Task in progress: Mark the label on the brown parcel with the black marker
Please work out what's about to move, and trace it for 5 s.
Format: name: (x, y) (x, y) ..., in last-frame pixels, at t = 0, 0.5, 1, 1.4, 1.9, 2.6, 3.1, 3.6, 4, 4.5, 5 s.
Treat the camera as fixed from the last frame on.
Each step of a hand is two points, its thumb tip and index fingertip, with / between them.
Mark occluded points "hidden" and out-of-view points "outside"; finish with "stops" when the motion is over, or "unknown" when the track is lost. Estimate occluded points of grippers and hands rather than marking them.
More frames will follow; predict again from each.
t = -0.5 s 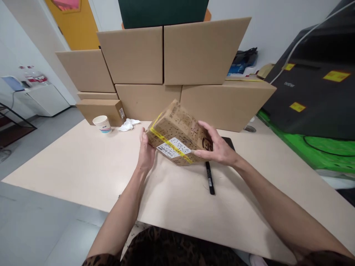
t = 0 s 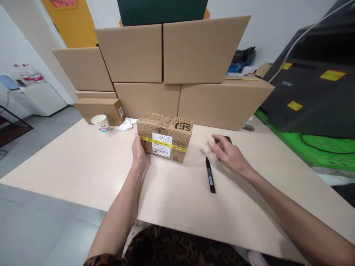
brown parcel with yellow tape and white label: (165, 137) (165, 138) (171, 137) (176, 137) (179, 137) (180, 142) (180, 144) (174, 140) stops
black marker: (210, 175) (204, 146) (208, 140) stops
black smartphone with red edge: (227, 140) (227, 140) (223, 145) (222, 142) (221, 138) (224, 135) (227, 133) (219, 135) (211, 139) (209, 142) (208, 143)
left hand: (136, 131)/(143, 133) (138, 132)/(145, 133) (145, 131)/(150, 137) (148, 132)/(153, 139) (156, 133)/(158, 140) (161, 141)/(158, 132) (164, 141)/(154, 135) (160, 136)/(149, 135) (161, 136)/(152, 134) (165, 137)/(154, 134) (165, 137)/(154, 134)
right hand: (206, 144)/(208, 136) (206, 144)/(206, 136) (215, 150)/(230, 141) unknown

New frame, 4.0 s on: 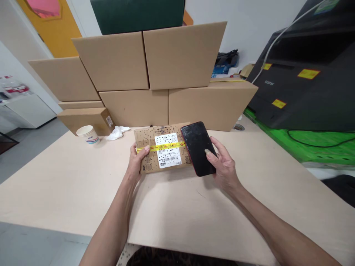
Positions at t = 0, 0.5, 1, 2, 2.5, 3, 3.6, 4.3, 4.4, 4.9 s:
brown parcel with yellow tape and white label: (164, 148) (166, 148) (165, 148) (165, 149) (169, 147) (168, 148) (170, 147) (179, 136) (180, 137) (176, 145)
black smartphone with red edge: (199, 149) (197, 152) (196, 154) (201, 150) (223, 143) (218, 146) stops
left hand: (150, 146)/(142, 143) (154, 147)/(144, 144) (154, 147)/(144, 143) (155, 147)/(144, 143) (154, 146)/(144, 143) (153, 146)/(143, 143) (151, 145)/(146, 143) (144, 147)/(144, 135) (144, 148)/(141, 135) (152, 149)/(147, 138)
right hand: (206, 151)/(208, 138) (203, 152)/(204, 140) (201, 153)/(200, 141) (205, 150)/(205, 140) (223, 139)/(229, 140) (218, 149)/(222, 145) (209, 146)/(201, 147) (230, 147)/(214, 136) (229, 147)/(214, 136) (207, 150)/(199, 143)

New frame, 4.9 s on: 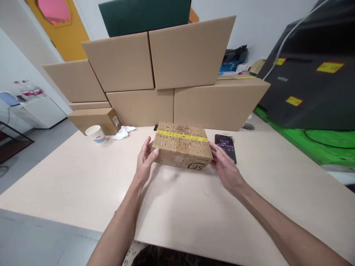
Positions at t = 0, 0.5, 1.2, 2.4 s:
brown parcel with yellow tape and white label: (182, 145) (183, 147) (190, 149) (183, 142)
right hand: (215, 150)/(206, 143) (232, 151)/(219, 138) (230, 144)/(218, 144) (221, 151)/(216, 142)

